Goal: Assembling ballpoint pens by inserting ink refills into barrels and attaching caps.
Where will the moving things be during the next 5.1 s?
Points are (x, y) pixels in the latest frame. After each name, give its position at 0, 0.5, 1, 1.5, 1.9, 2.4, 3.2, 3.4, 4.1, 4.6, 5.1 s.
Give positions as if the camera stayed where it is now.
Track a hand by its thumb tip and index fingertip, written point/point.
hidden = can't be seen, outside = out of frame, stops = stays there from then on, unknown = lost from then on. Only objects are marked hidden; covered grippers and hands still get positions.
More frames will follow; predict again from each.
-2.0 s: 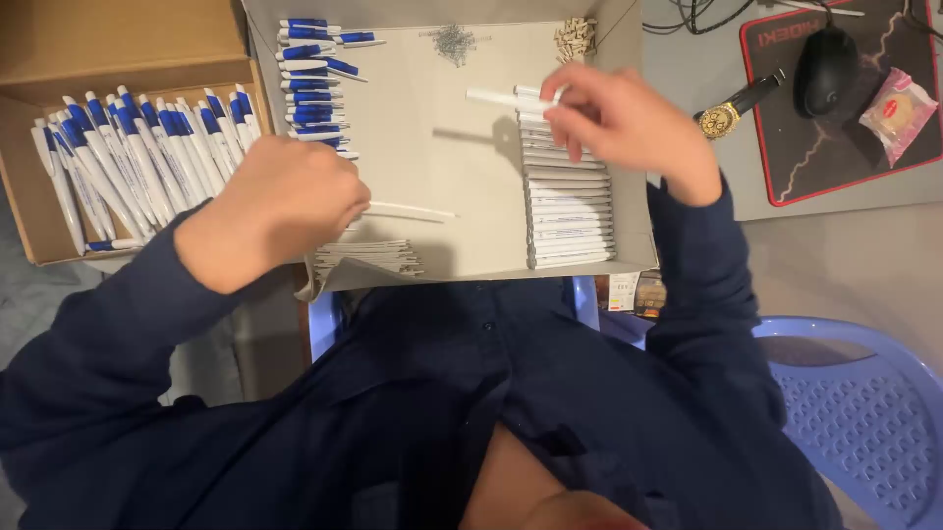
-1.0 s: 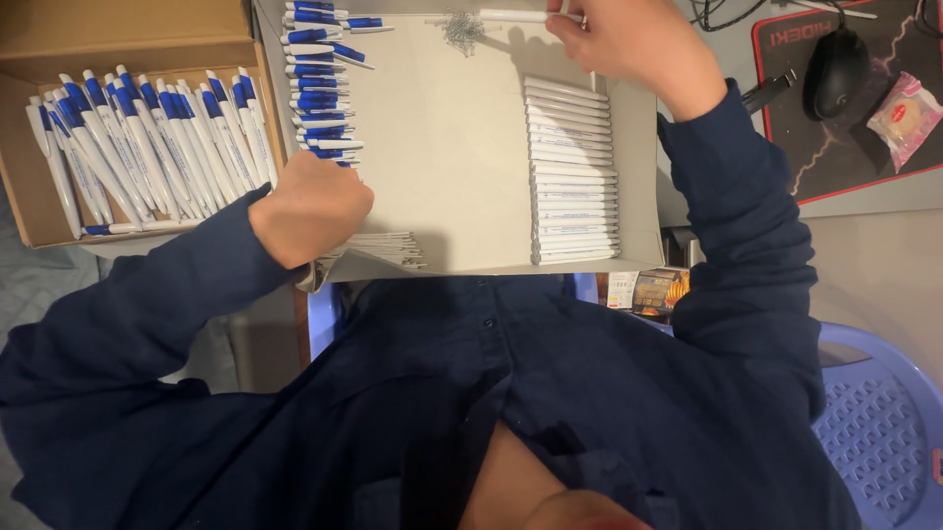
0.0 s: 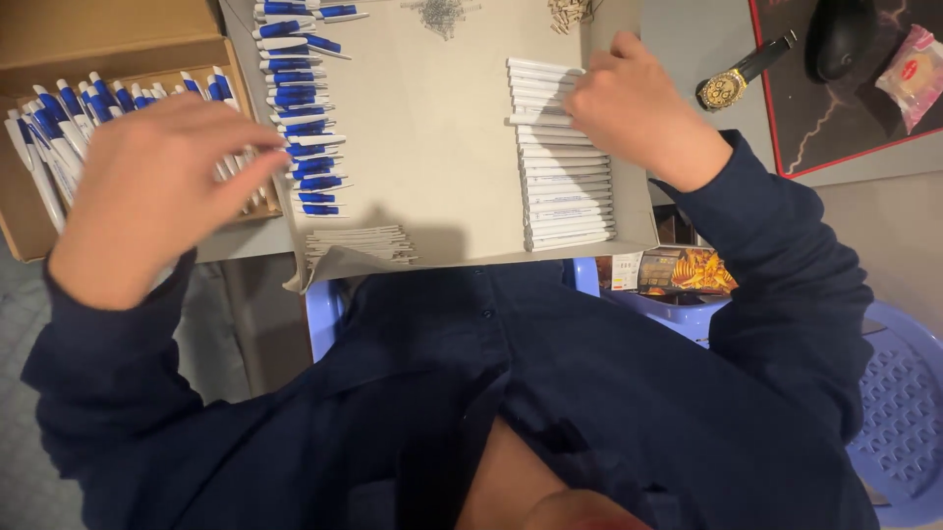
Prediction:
white pen barrel: hidden hidden hidden hidden hidden hidden hidden hidden hidden (162, 136) (431, 162)
blue pen cap with white clicker: hidden hidden hidden hidden hidden hidden hidden hidden hidden (96, 84) (300, 149)
left hand: (278, 151)/(274, 158) (205, 153)/(200, 158) (218, 177)/(196, 166) (217, 170)/(182, 154) (215, 173)/(178, 145) (211, 166)/(171, 130) (200, 148)/(168, 94) (197, 145)/(176, 97) (182, 144)/(153, 114) (117, 107)/(85, 58) (371, 163)/(380, 165)
right hand: (585, 100)/(605, 121) (582, 104)/(596, 124) (580, 116)/(582, 137) (558, 136)/(587, 142) (555, 78)/(521, 59) (547, 80)/(522, 70) (541, 145)/(523, 150) (539, 149)/(523, 149) (541, 147)/(526, 145) (562, 114)/(542, 115) (548, 161)/(528, 131)

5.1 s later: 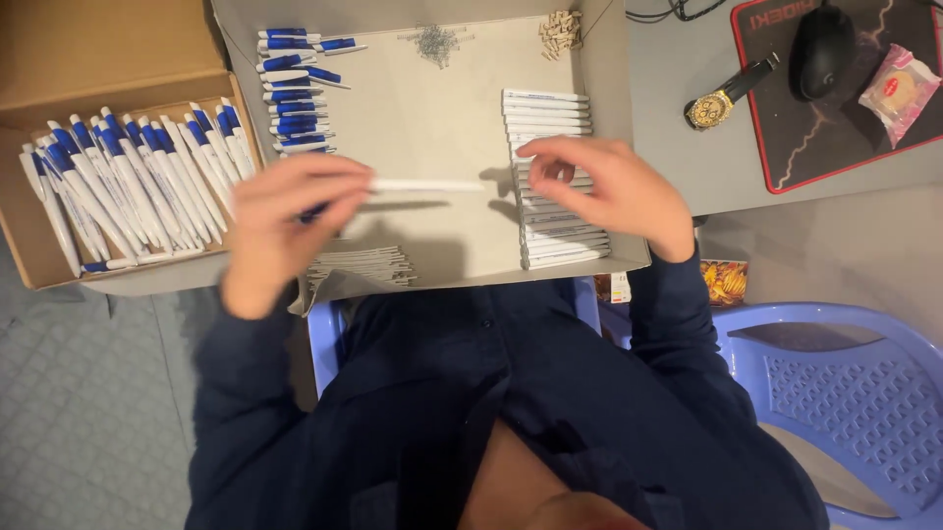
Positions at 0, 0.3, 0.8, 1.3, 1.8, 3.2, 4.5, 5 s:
white pen barrel: (424, 185) (458, 202) (473, 211) (481, 205) (485, 197) (486, 202) (490, 196) (493, 198)
blue pen cap with white clicker: (299, 176) (398, 205) (418, 211) (418, 219) (419, 207) (424, 212) stops
left hand: (366, 188)/(375, 189) (402, 206)/(407, 202) (421, 214)/(427, 201) (427, 229)/(432, 196) (424, 211)/(430, 197) (422, 215)/(430, 210) stops
right hand: (538, 183)/(518, 154) (524, 214)/(509, 194) (522, 219)/(524, 211) (535, 197)/(539, 194) (532, 196)/(541, 197) (533, 187)/(565, 212) (533, 193)/(528, 195) (536, 196)/(527, 186)

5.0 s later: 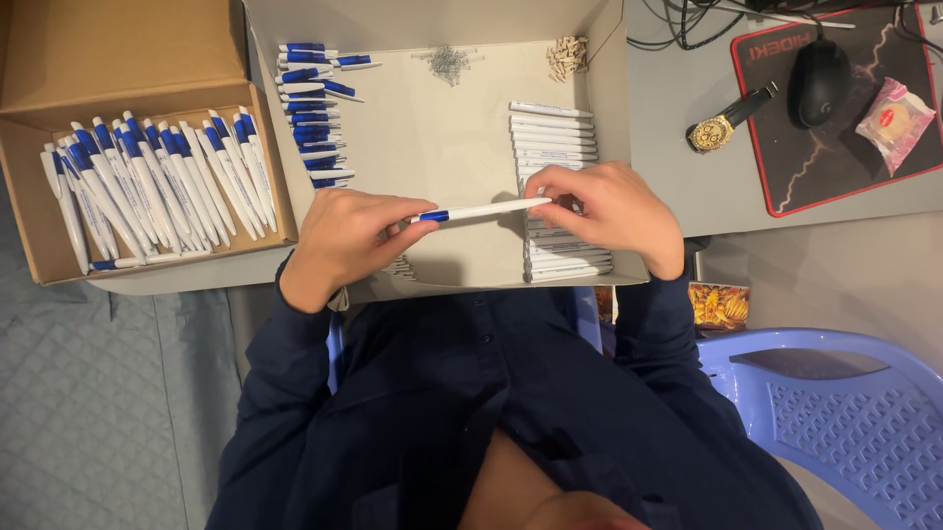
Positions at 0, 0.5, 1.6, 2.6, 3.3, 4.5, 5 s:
right hand: (541, 207)/(532, 197) (538, 205)/(534, 198) (539, 199)/(533, 200) (542, 200)/(532, 195) (541, 190)/(541, 209) (543, 185)/(531, 188) (541, 193)/(528, 185)

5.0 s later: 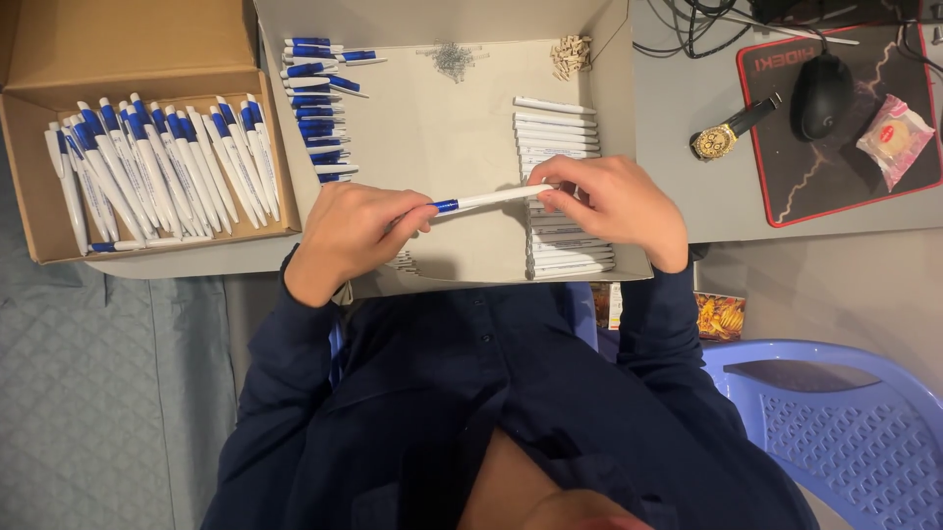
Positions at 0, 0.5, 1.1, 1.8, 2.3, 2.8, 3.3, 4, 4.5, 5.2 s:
left hand: (424, 206)/(425, 222) (428, 214)/(436, 191) (421, 208)/(433, 204) (427, 203)/(427, 198) (426, 207)/(436, 196) (424, 201)/(428, 209) (419, 194)/(413, 220) (425, 206)/(430, 193) (423, 195)/(419, 214) (421, 193)/(401, 231)

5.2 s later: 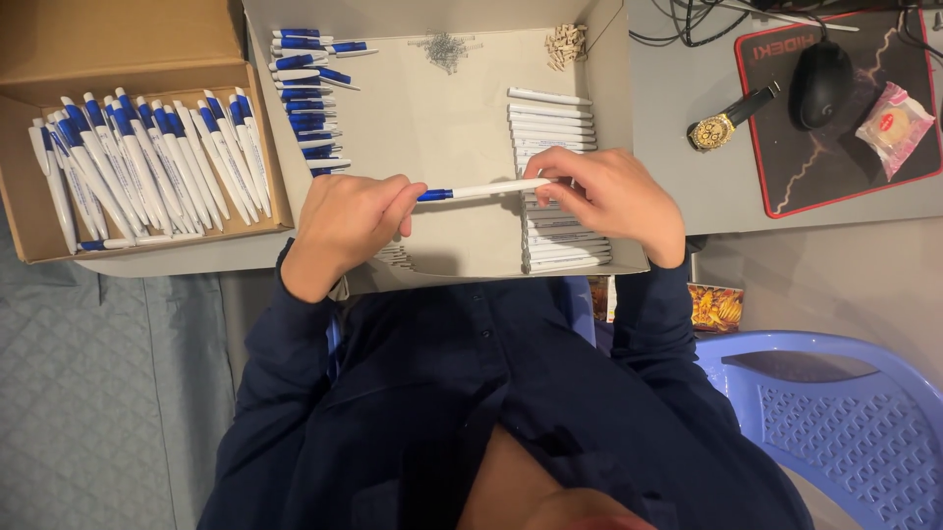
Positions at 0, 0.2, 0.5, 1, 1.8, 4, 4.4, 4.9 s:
blue pen cap with white clicker: (433, 196) (433, 196) (434, 195) (433, 191) (371, 173) hidden (368, 72) (365, 66)
left hand: (415, 187)/(396, 226) (416, 187)/(395, 229) (417, 187)/(398, 228) (422, 203)/(425, 188) (359, 175)/(364, 157) (418, 58)/(393, 55) (359, 71)/(333, 66) (351, 64)/(327, 68)

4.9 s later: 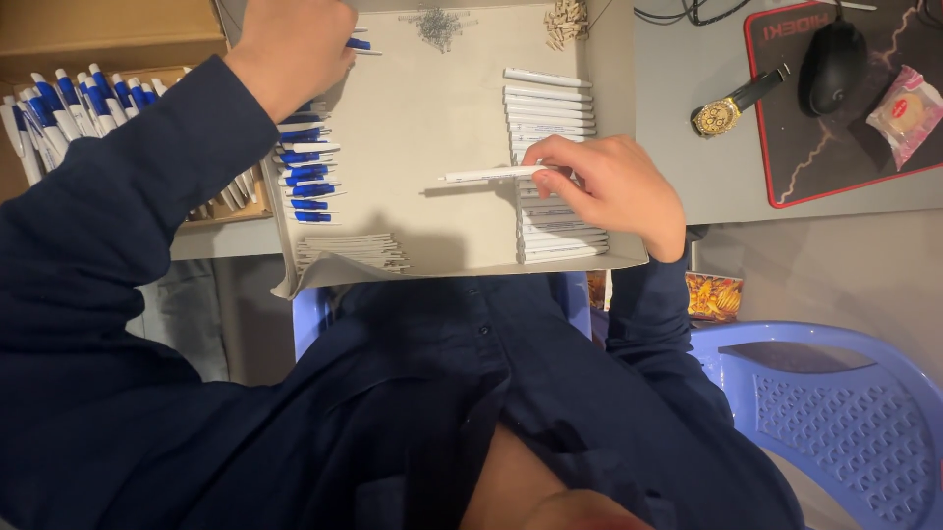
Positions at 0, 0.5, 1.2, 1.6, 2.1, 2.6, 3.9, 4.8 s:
white pen barrel: (498, 174) (498, 171) (497, 169) (504, 166) (522, 175) (528, 166) (535, 163) (531, 170)
blue pen cap with white clicker: (355, 44) (352, 39) (337, 35) stops
thin white ink refill: hidden hidden hidden hidden hidden (478, 160) (388, 183) hidden
left hand: (341, 42)/(316, 46) (310, 23)/(313, 52) (426, 144)/(446, 137) (450, 173)/(450, 178) (476, 179)/(468, 190) (459, 158)/(452, 169) (319, 149)/(322, 182) (428, 190)/(440, 164)

